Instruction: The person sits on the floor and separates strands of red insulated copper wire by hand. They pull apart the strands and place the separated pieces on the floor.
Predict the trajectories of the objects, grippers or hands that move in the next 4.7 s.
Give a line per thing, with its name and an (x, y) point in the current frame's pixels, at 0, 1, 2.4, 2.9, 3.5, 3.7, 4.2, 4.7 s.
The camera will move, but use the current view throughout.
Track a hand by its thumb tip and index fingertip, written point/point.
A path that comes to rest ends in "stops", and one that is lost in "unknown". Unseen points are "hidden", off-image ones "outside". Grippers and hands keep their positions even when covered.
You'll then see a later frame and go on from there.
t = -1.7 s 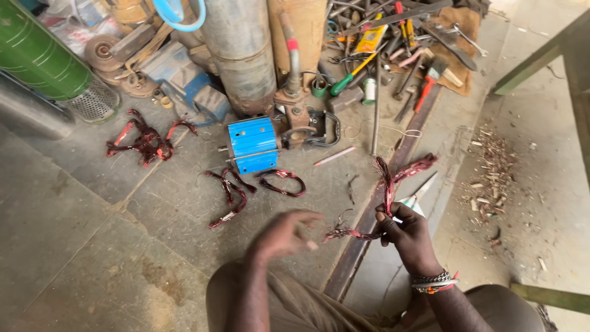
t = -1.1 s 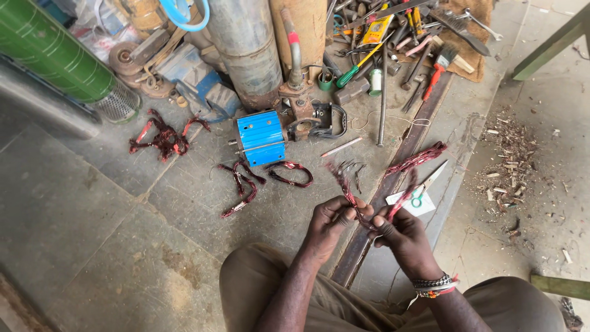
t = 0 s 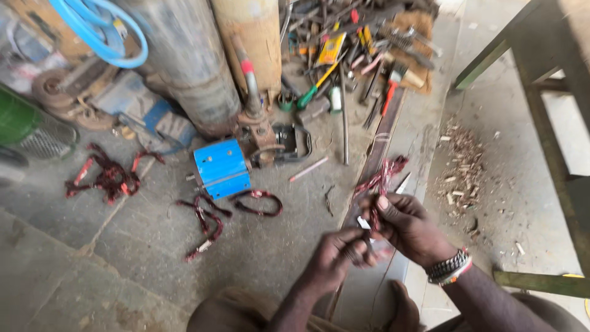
red copper wire bundle: (374, 226) (358, 222) (356, 220) (365, 286) (363, 279) (328, 202) (327, 206) (367, 224)
left hand: (366, 244)/(379, 241) (354, 229)/(352, 232) (351, 229)/(348, 223) (358, 289)/(361, 285) (352, 271)/(353, 271) (327, 216)/(331, 216) (327, 218)/(328, 217) (359, 236)/(356, 238)
right hand: (386, 201)/(368, 206) (378, 220)/(365, 214) (381, 219)/(374, 221) (392, 273)/(392, 272) (391, 233)/(390, 233) (388, 229)/(385, 226) (403, 211)/(401, 211) (385, 220)/(376, 204)

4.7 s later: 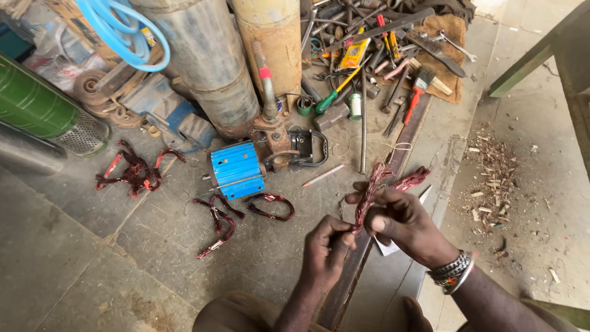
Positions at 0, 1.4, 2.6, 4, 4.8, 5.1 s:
red copper wire bundle: (359, 221) (352, 221) (321, 225) (334, 234) (335, 221) (340, 221)
left hand: (352, 234)/(349, 236) (349, 230)/(345, 213) (272, 218)/(289, 213) (305, 231)/(320, 227) (333, 225)/(327, 207) (338, 228)/(337, 215)
right hand: (376, 216)/(367, 202) (360, 227)/(355, 233) (351, 225)/(350, 225) (377, 196)/(374, 201) (349, 239)/(350, 216) (347, 233)/(351, 224)

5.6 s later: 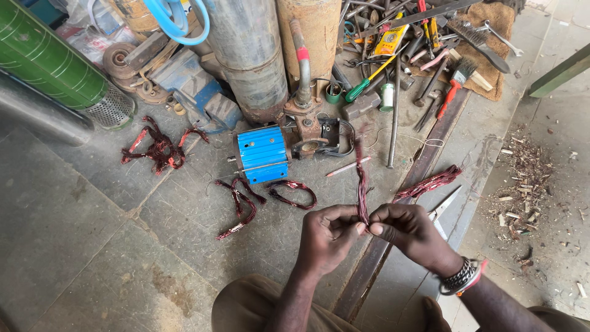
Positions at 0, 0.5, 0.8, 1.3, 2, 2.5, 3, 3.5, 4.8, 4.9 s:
red copper wire bundle: (363, 218) (362, 213) (365, 222) (365, 210) (369, 221) (344, 218) (345, 233) (347, 233) (348, 240) (348, 239)
left hand: (361, 226)/(364, 214) (361, 227)/(357, 223) (360, 217)/(359, 197) (370, 221)/(367, 207) (364, 211)/(363, 212) (334, 197)/(347, 200) (292, 204)/(303, 218) (293, 208)/(306, 222) (372, 223)/(387, 227) (370, 220)/(376, 235)
right hand: (372, 231)/(367, 226) (371, 241)/(371, 222) (375, 243)/(371, 228) (385, 224)/(376, 204) (377, 222)/(373, 216) (401, 202)/(404, 171) (405, 192)/(394, 190) (406, 225)/(398, 215) (408, 199)/(393, 182) (406, 199)/(393, 182)

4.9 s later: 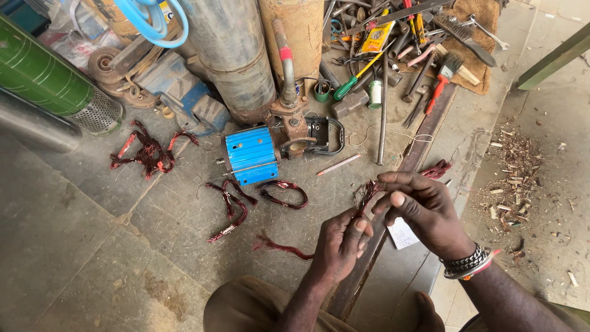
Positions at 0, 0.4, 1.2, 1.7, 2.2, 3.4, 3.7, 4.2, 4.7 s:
red copper wire bundle: (341, 240) (336, 244) (342, 241) (356, 229) (339, 222) (316, 238) (317, 237) (341, 228) (341, 210)
left hand: (362, 219)/(369, 235) (366, 222)/(375, 222) (370, 224)/(371, 225) (370, 224)/(376, 227) (351, 215)/(356, 215) (380, 223)/(368, 203) (366, 223)/(366, 208) (364, 213)/(371, 214) (345, 199)/(351, 203)
right hand: (397, 198)/(383, 181) (384, 220)/(376, 217) (374, 220)/(364, 214) (389, 199)/(385, 196) (379, 221)/(377, 214) (385, 219)/(386, 216) (384, 221)/(380, 196) (391, 194)/(385, 188) (380, 205)/(363, 191)

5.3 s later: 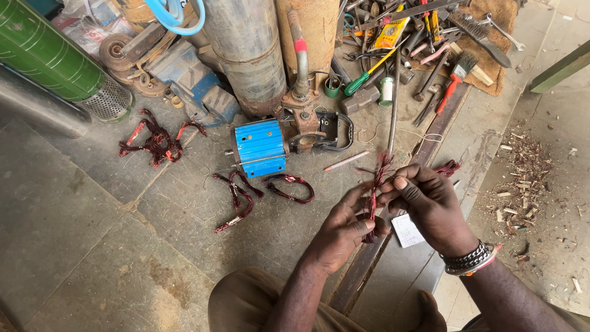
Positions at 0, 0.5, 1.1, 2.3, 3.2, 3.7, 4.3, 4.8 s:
red copper wire bundle: (372, 212) (379, 209) (337, 198) (334, 195) (339, 194) (313, 190) (342, 196) (342, 198)
left hand: (373, 225)/(378, 186) (388, 223)/(393, 225) (346, 195)/(343, 195) (338, 208)/(334, 194) (340, 208)/(340, 199) (327, 200)/(323, 192) (344, 208)/(342, 194) (341, 210)/(342, 193)
right hand: (402, 182)/(394, 181) (422, 172)/(411, 171) (382, 209)/(377, 210) (394, 205)/(396, 184) (372, 209)/(374, 199) (369, 241)/(372, 239) (367, 228)/(362, 223) (375, 225)/(364, 225)

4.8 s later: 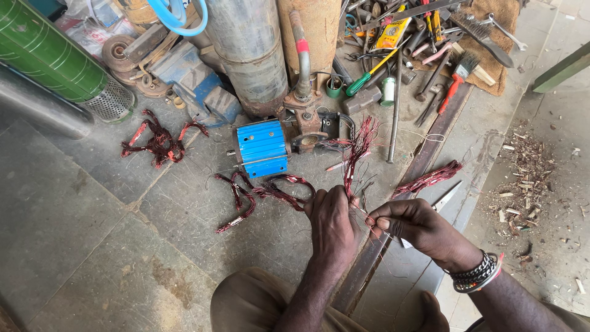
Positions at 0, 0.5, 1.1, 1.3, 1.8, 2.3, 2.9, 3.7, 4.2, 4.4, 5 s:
red copper wire bundle: (346, 196) (346, 197) (345, 196) (345, 197) (356, 198) (358, 198) (356, 197) (356, 197) (352, 193) (355, 194) (357, 194)
left hand: (345, 209)/(346, 191) (349, 207)/(346, 190) (358, 200)/(351, 202) (361, 203)/(350, 196) (368, 207)/(361, 206) (369, 206)/(363, 208) (357, 209)/(359, 205) (362, 207)/(357, 203) (352, 207)/(354, 199) (360, 207)/(356, 204) (356, 214)/(358, 203)
right hand: (379, 224)/(368, 224) (384, 231)/(369, 222) (387, 235)/(376, 226) (387, 234)/(376, 227) (403, 205)/(397, 196) (396, 217)/(385, 207) (395, 216)/(379, 214) (368, 237)/(371, 231) (391, 229)/(386, 226) (398, 223)/(394, 218) (403, 218)/(393, 208)

